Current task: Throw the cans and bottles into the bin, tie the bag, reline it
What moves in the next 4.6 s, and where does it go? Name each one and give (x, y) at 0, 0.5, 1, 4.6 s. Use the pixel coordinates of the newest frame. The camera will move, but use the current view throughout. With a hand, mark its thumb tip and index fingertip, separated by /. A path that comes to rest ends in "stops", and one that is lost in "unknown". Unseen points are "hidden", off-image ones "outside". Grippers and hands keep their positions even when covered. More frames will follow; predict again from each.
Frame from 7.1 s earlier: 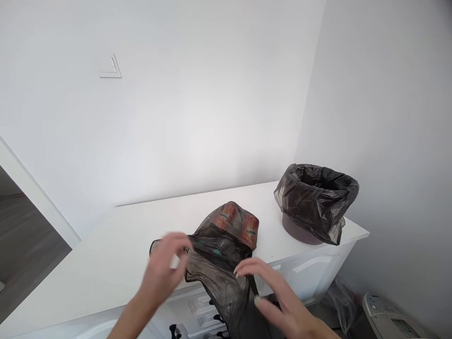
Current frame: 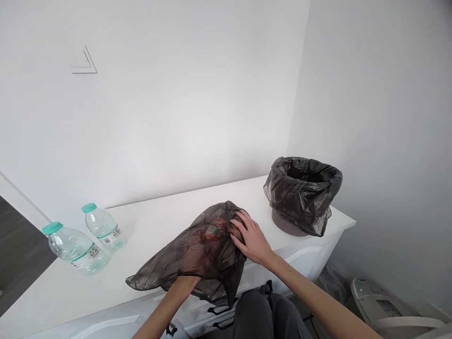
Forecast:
loose black plastic bag: (201, 254) (201, 257) (201, 257) (184, 284)
orange soda can: (210, 233) (176, 232) (136, 232) (129, 225)
right hand: (234, 236)/(231, 222) (235, 235)/(232, 222) (235, 236)/(232, 222) (227, 240)/(217, 226)

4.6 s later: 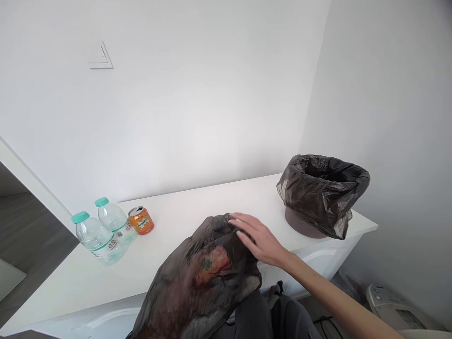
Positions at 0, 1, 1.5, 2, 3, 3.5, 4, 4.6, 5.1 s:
loose black plastic bag: (198, 278) (231, 242) (230, 242) (228, 252) (226, 245) (225, 234) (231, 229) (229, 233) (227, 247)
right hand: (241, 236)/(230, 222) (254, 223)/(249, 215) (253, 224)/(249, 215) (251, 239)/(250, 225) (280, 281)/(263, 243) (262, 224)/(263, 231) (263, 224)/(257, 219) (266, 234)/(267, 221) (230, 217)/(230, 211)

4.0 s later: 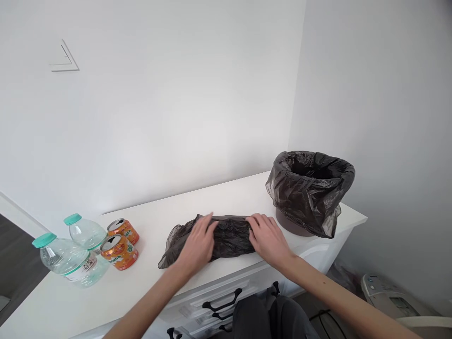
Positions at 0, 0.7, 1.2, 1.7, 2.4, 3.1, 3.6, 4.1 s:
loose black plastic bag: (219, 238) (218, 242) (213, 261) (211, 259) (208, 256) (212, 252) (212, 255) (229, 216)
left hand: (213, 235)/(220, 222) (208, 248)/(213, 233) (223, 291)/(235, 292) (206, 308)/(213, 276) (192, 260)/(203, 237) (204, 264)/(209, 243) (188, 254)/(190, 240) (186, 253)/(186, 243)
right hand: (253, 229)/(247, 225) (257, 240)/(258, 224) (214, 228)/(215, 220) (203, 264)/(202, 247) (216, 245)/(204, 235) (215, 261)/(208, 242) (210, 300)/(207, 277) (230, 230)/(232, 220)

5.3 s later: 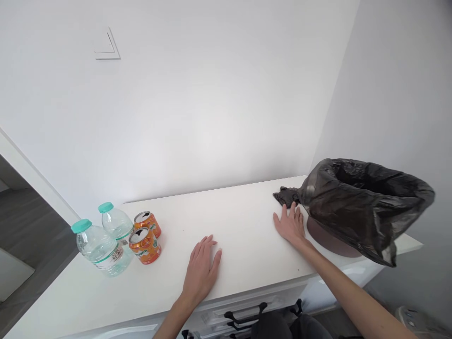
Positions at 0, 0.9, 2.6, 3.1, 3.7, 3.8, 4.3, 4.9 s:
loose black plastic bag: (291, 197) (302, 197) stops
small brown bin: (357, 216) (338, 217) (245, 221) stops
black bin liner: (364, 204) (348, 206) (247, 212) stops
clear bottle with teal cap: (101, 249) (101, 249) (144, 162) (237, 182) hidden hidden hidden hidden
clear bottle with teal cap: (118, 224) (118, 224) (118, 224) (118, 224) (118, 224) (118, 224) (108, 238) (253, 176)
right hand: (277, 215)/(286, 207) (346, 202)/(348, 204) (299, 232)/(297, 231) (298, 231)/(294, 231) (296, 233)/(293, 234) stops

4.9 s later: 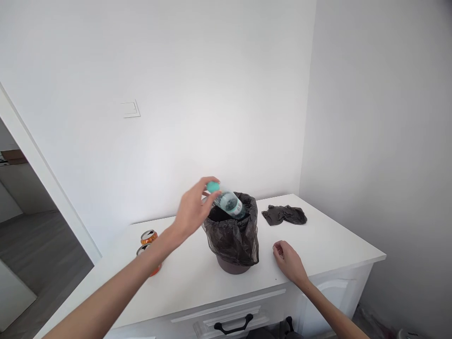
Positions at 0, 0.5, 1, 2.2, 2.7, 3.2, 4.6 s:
black bin liner: (232, 231) (232, 231) (232, 231) (232, 231) (232, 231) (232, 231) (221, 233)
clear bottle with teal cap: (228, 202) (230, 220) stops
orange soda can: (150, 239) (150, 239) (150, 239) (150, 239) (156, 248) (199, 189) (211, 221)
orange soda can: (149, 261) (149, 261) (149, 262) (233, 207) (233, 207) (233, 207) hidden
left hand: (219, 192)/(218, 185) (182, 205)/(184, 202) (154, 255)/(142, 250) (169, 226)/(164, 217) (158, 246)/(156, 244) (200, 196)/(194, 173) (188, 216)/(189, 223)
right hand: (275, 248)/(275, 251) (275, 248)/(275, 252) (275, 251)/(276, 255) (276, 249)/(276, 252) (274, 251)/(275, 253) (273, 249)/(273, 252) (247, 207)/(251, 207)

